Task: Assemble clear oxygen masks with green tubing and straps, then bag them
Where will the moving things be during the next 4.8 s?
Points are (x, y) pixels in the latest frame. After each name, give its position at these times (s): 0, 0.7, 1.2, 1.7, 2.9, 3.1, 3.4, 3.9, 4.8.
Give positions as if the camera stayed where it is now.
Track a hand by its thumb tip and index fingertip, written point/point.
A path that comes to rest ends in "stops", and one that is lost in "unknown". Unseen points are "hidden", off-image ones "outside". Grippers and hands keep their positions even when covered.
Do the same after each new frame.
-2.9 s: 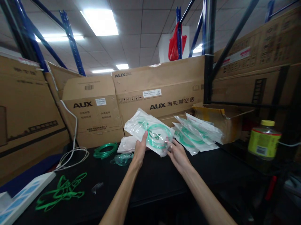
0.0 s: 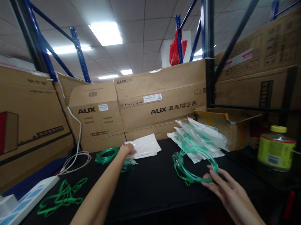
coil of green tubing: (198, 164) (171, 165) (178, 172) (164, 177) (162, 175) (161, 176) (161, 176) (161, 172) (161, 169)
clear oxygen mask: (178, 159) (152, 165) (154, 174) (144, 180) (142, 184) (142, 184) (140, 185) (132, 186) hidden
green elastic strap: (183, 176) (163, 175) (169, 187) (159, 194) (157, 201) (156, 201) (157, 205) (147, 195) (143, 184)
left hand: (137, 146)/(136, 143) (129, 145)/(128, 143) (156, 178)/(160, 166) (154, 186)/(151, 177) (149, 189)/(150, 184) (149, 188)/(149, 184) (148, 186)/(148, 185) (140, 185)/(138, 183) (150, 164)/(149, 162)
right hand: (209, 172)/(209, 166) (178, 165)/(179, 163) (183, 168)/(185, 173) (162, 178)/(161, 174) (154, 187)/(153, 191) (152, 187)/(155, 192) (151, 187)/(155, 191) (153, 184)/(156, 186) (164, 184)/(163, 176)

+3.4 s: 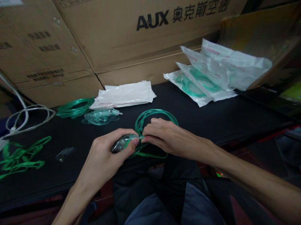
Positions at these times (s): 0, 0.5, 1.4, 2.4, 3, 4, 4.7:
coil of green tubing: (157, 126) (156, 122) (156, 117) (160, 117) (166, 110) (170, 83) (170, 91)
clear oxygen mask: (123, 143) (110, 145) hidden hidden hidden (101, 139) (101, 139)
green elastic strap: (150, 154) (140, 146) hidden hidden hidden hidden hidden
left hand: (138, 141)/(137, 138) (124, 141)/(122, 137) (139, 112)/(137, 111) (145, 112)/(148, 116) (152, 100)/(157, 106) (167, 102)/(169, 104) (170, 109)/(172, 107)
right hand: (142, 141)/(147, 144) (145, 138)/(150, 138) (160, 133)/(158, 126) (162, 129)/(154, 120) (168, 122)/(163, 121) (181, 97)/(172, 107) (175, 111)/(164, 105)

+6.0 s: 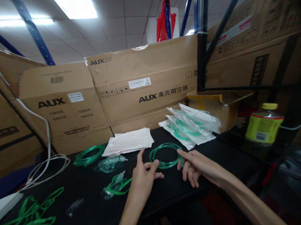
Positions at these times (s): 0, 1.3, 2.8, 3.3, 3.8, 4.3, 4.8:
coil of green tubing: (166, 156) (166, 164) (178, 182) (158, 155) (87, 136) (93, 153) (91, 155)
green elastic strap: (120, 187) (120, 187) (120, 187) (120, 187) (120, 187) (120, 187) (130, 184)
left hand: (158, 159)/(147, 150) (171, 167)/(176, 170) (191, 216)/(191, 193) (161, 175)/(166, 161) (89, 144)/(92, 142) (91, 155)/(90, 155) (117, 180)/(114, 173)
right hand: (174, 150)/(178, 168) (182, 177)/(180, 178) (195, 199)/(194, 216) unknown

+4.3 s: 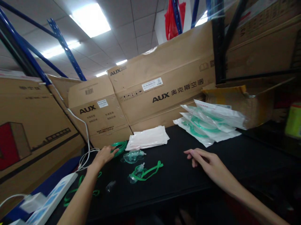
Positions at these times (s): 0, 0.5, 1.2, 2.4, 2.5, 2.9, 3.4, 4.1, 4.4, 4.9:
clear oxygen mask: (137, 174) (137, 171) (157, 157) (174, 158) (174, 158) (171, 166) (171, 169) (172, 168) (171, 169) (174, 162)
green elastic strap: (149, 172) (150, 172) (161, 163) (151, 167) (152, 169) (162, 196) (168, 201) (170, 200) (172, 201) (173, 196)
left hand: (118, 148)/(117, 148) (139, 167)/(137, 163) (154, 162)/(149, 158) (145, 166)/(142, 165) (144, 167)/(141, 159) (164, 172)/(167, 170) (158, 170)/(161, 173) (160, 171)/(162, 167) (159, 170)/(161, 174) (162, 171)/(164, 175)
right hand: (190, 150)/(186, 158) (157, 170)/(154, 169) (158, 157)/(159, 154) (165, 166)/(165, 148) (165, 165)/(165, 147) (162, 175)/(159, 158) (164, 175)/(158, 163) (166, 174)/(160, 160) (165, 174)/(159, 161) (164, 163)/(164, 154)

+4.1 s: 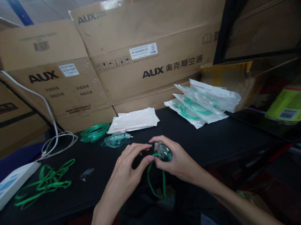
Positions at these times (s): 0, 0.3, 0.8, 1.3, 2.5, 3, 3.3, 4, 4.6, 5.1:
clear oxygen mask: (163, 152) (162, 152) (166, 146) (162, 146) (161, 152) (161, 151) (160, 151) (158, 147) (153, 151) (158, 145)
green elastic strap: (158, 181) (158, 183) (158, 179) (151, 179) (153, 180) (149, 182) (147, 182) (150, 172) (149, 182) (158, 198)
left hand: (150, 157)/(152, 152) (148, 155)/(151, 159) (152, 156)/(153, 159) (153, 155)/(153, 165) (154, 157)/(155, 169) (152, 155)/(153, 159) (151, 155)/(152, 159) (155, 159)/(155, 168) (151, 156)/(151, 160) (157, 169)/(157, 180)
right hand: (156, 159)/(149, 144) (155, 159)/(149, 146) (155, 148)/(154, 137) (159, 153)/(155, 142) (158, 156)/(153, 152) (157, 152)/(155, 151) (156, 152)/(154, 152) (157, 147)/(157, 149) (157, 152)/(154, 155) (159, 143)/(160, 146)

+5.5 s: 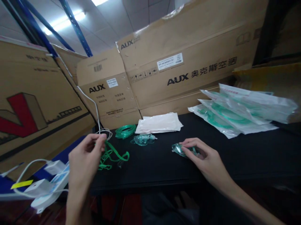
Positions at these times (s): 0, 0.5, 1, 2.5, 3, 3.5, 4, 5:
clear oxygen mask: (182, 149) (181, 151) (179, 155) (185, 153) (177, 150) (176, 151) (174, 152) (177, 154)
green elastic strap: (113, 153) (99, 159) (107, 157) stops
left hand: (106, 137)/(106, 142) (99, 151)/(95, 155) unknown
right hand: (182, 148)/(183, 151) (181, 149)/(182, 151) (179, 154)/(178, 154) (185, 152)/(180, 148) (180, 153)/(174, 142) (178, 158)/(173, 142) (175, 165)/(171, 141) (178, 160)/(177, 152)

